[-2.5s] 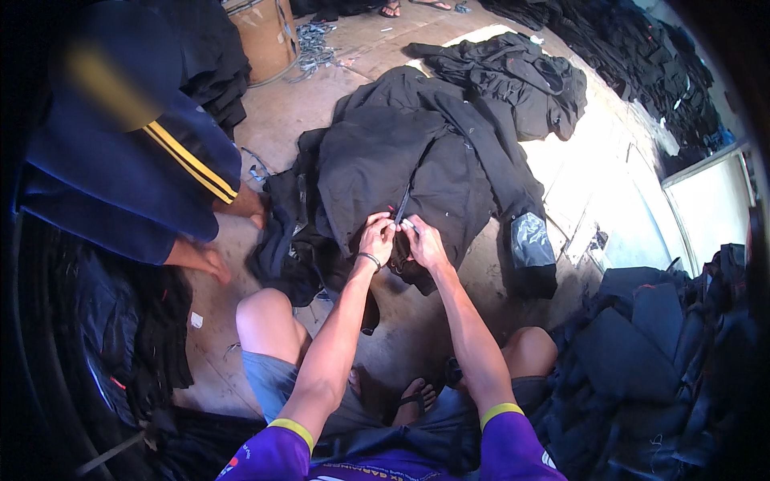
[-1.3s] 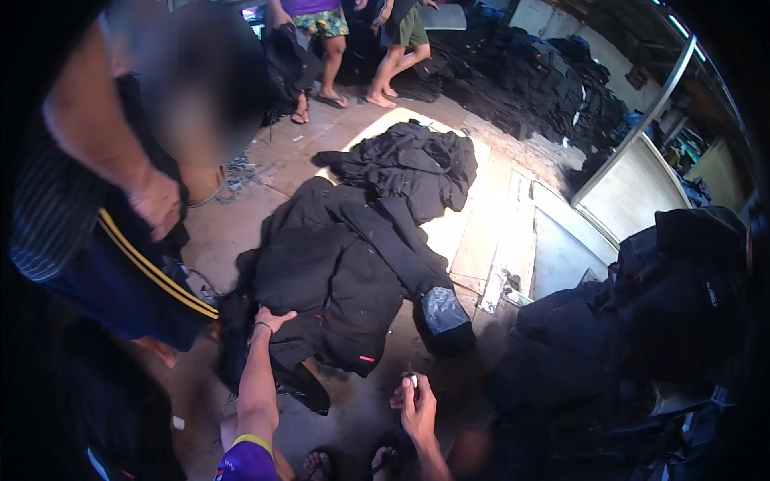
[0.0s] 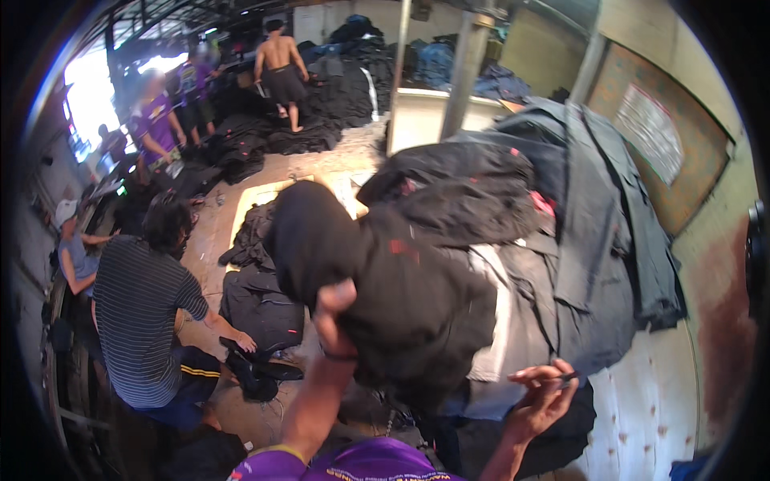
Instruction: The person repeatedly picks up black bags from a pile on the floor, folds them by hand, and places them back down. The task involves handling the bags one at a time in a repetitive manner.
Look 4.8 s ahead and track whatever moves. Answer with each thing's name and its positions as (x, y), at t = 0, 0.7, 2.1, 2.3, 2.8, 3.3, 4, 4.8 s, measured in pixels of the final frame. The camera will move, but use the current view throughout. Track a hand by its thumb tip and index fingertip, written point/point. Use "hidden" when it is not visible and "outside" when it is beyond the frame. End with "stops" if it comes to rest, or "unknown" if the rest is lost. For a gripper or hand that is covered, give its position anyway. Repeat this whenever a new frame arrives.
black trousers: (391, 295) (479, 235) stops
small thread snips: (556, 378) (589, 396) hidden hidden hidden hidden hidden hidden
left hand: (336, 286)/(368, 258) (505, 397)/(504, 392) outside outside outside unknown
right hand: (556, 380)/(551, 363) (597, 400)/(591, 382) outside/(326, 469) outside (360, 464)/(345, 449) (507, 278)/(524, 254) (500, 284)/(522, 264) (523, 296)/(537, 286)

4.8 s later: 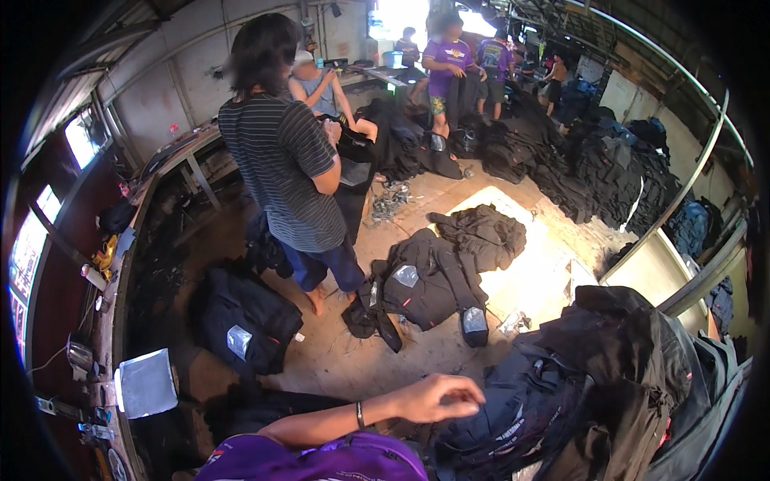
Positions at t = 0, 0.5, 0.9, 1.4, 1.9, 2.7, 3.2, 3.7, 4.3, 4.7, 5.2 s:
black trousers: (632, 385) (632, 385) (632, 385) (592, 479) (678, 455) (377, 376) (385, 379) (388, 376) (482, 309) (391, 432) (395, 409)
left hand: (468, 411)/(475, 403) outside/(572, 480) outside (562, 464)/(570, 418) outside/(578, 442) (384, 361)/(397, 365) (383, 377)/(372, 363) (356, 367)/(366, 360) (400, 258)/(424, 244) (344, 423)/(344, 419) (351, 372)/(361, 372)
right hand: (593, 479)/outside outside outside outside unknown

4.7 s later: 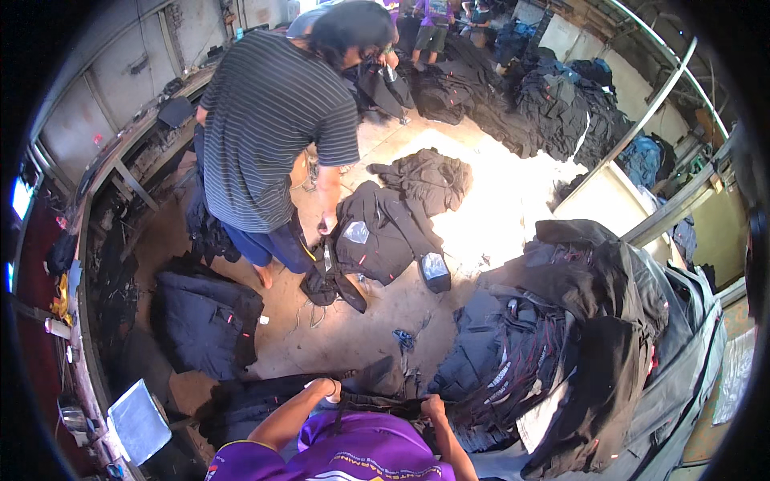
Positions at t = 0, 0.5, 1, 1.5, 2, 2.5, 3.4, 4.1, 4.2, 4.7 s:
black trousers: (379, 397) (377, 374) (368, 399) (360, 374) (363, 337) (367, 336) (235, 428) (271, 450) stops
left hand: (332, 400)/(331, 396) (325, 348)/(335, 344) (323, 387)/(324, 383) (321, 355)/(319, 348) (327, 332)/(322, 318) (305, 318)/(320, 302) (227, 454)/(218, 453) (338, 440)/(325, 434) (345, 438)/(334, 432) (347, 418)/(342, 412)
right hand: (421, 400)/(422, 398) (445, 375)/(431, 366) (421, 415)/(420, 410) (403, 381)/(412, 385) (420, 337)/(432, 353) (428, 352)/(429, 345) (392, 381)/(393, 364) (416, 434)/(415, 418) (431, 433)/(432, 417) (581, 438)/(585, 435)

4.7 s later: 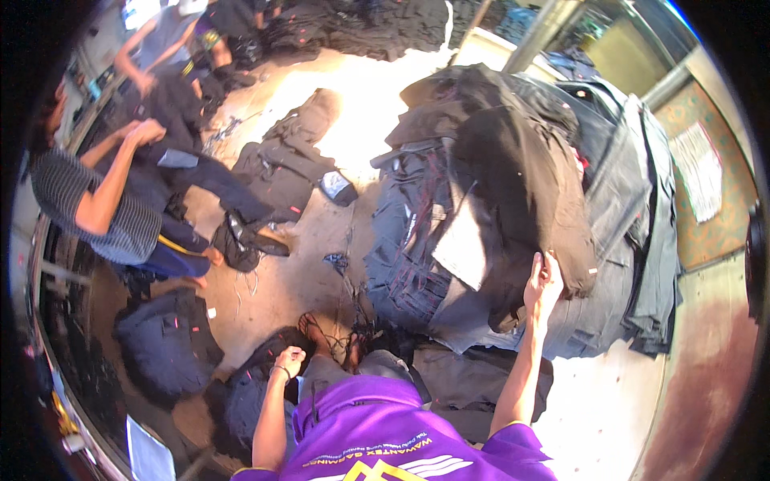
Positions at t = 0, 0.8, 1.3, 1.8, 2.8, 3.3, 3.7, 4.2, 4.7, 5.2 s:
black trousers: (529, 198) (551, 232) (295, 262) (324, 354) (305, 262) (310, 319) (300, 288) (295, 282) (264, 192) (305, 324)
left hand: (305, 353)/(300, 350) (328, 338)/(324, 326) (265, 314)/(253, 288) (313, 365)/(309, 353) (255, 295)/(256, 293) (260, 334)/(258, 332) (239, 314)/(248, 297) (239, 307)/(242, 285) (157, 207)/(161, 183) (238, 336)/(245, 335)
right hand: (536, 257)/(540, 254) (592, 255)/(617, 257) (304, 354)/(290, 299) (332, 346)/(323, 339) (357, 270)/(358, 266) (349, 293)/(354, 285) (336, 240)/(349, 235) (343, 240)/(356, 240) (367, 124)/(355, 108) (361, 293)/(356, 292)

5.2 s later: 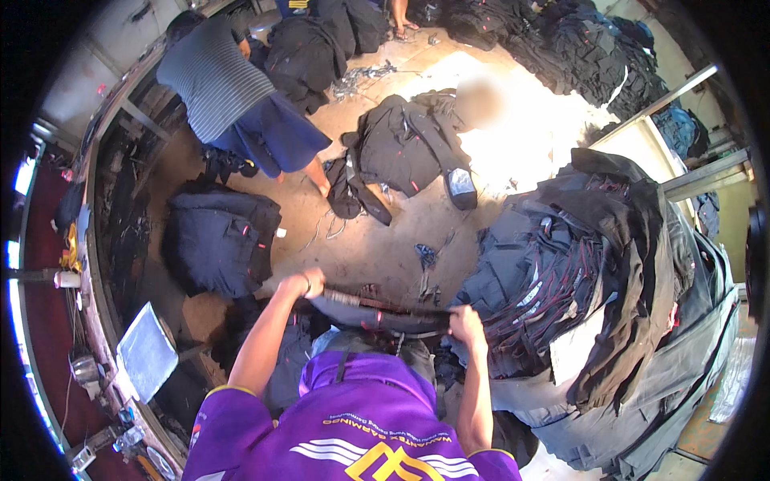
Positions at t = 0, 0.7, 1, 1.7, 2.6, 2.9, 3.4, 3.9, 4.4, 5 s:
black trousers: (385, 313) (403, 360) (419, 370) (252, 383) outside outside (513, 462) stops
black trousers: (632, 271) (632, 271) (632, 271) (632, 271) (632, 271) (632, 271) (632, 271) (632, 271) (625, 321) (429, 313)
left hand: (314, 289)/(319, 289) (381, 383)/(380, 346) (387, 362)/(397, 341) (264, 430)/(254, 413) (518, 475)/(549, 464) (439, 354)/(445, 342) (293, 348)/(291, 348) (362, 324)/(360, 321) (368, 346)/(363, 338) (391, 353)/(398, 332)
right hand: (455, 318)/(449, 312) (443, 382)/(437, 374) (459, 358)/(453, 348) (404, 392)/(412, 347) outside unknown

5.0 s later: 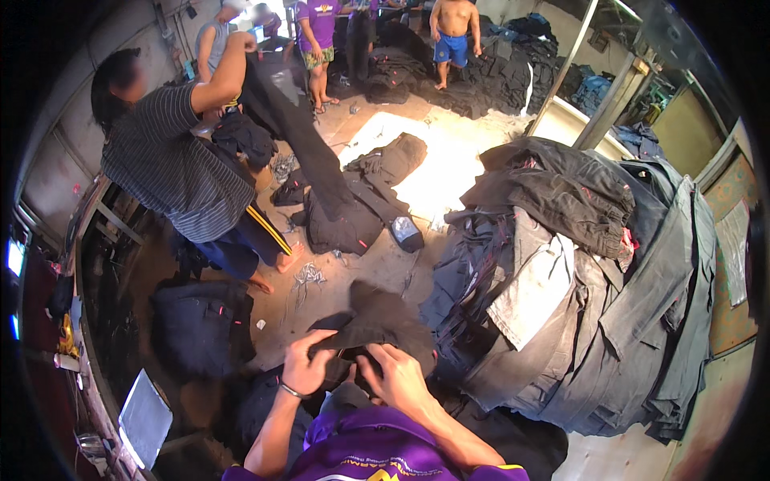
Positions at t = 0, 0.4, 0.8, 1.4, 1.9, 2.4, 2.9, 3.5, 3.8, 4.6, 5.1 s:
black trousers: (375, 327) (353, 379) (332, 378) (347, 224) (347, 328) (350, 394) (344, 404) (363, 371) (373, 334) (486, 431) (527, 460)
left hand: (332, 352)/(334, 334) (320, 381)/(325, 368) (286, 397)/(279, 384) (286, 285)/(287, 264) (271, 308)/(286, 304) (292, 379)/(295, 374) (305, 432)/(308, 423) (302, 354)/(305, 343) (297, 289)/(317, 276) (397, 352)/(397, 344) (324, 366)/(324, 368)
right hand: (360, 359)/(369, 346) (399, 369)/(391, 350) (389, 381)/(381, 375) (432, 265)/(431, 242) (425, 317)/(415, 310) (411, 392)/(413, 392) (422, 432)/(417, 424) (439, 382)/(439, 377) (454, 368)/(455, 359) unknown

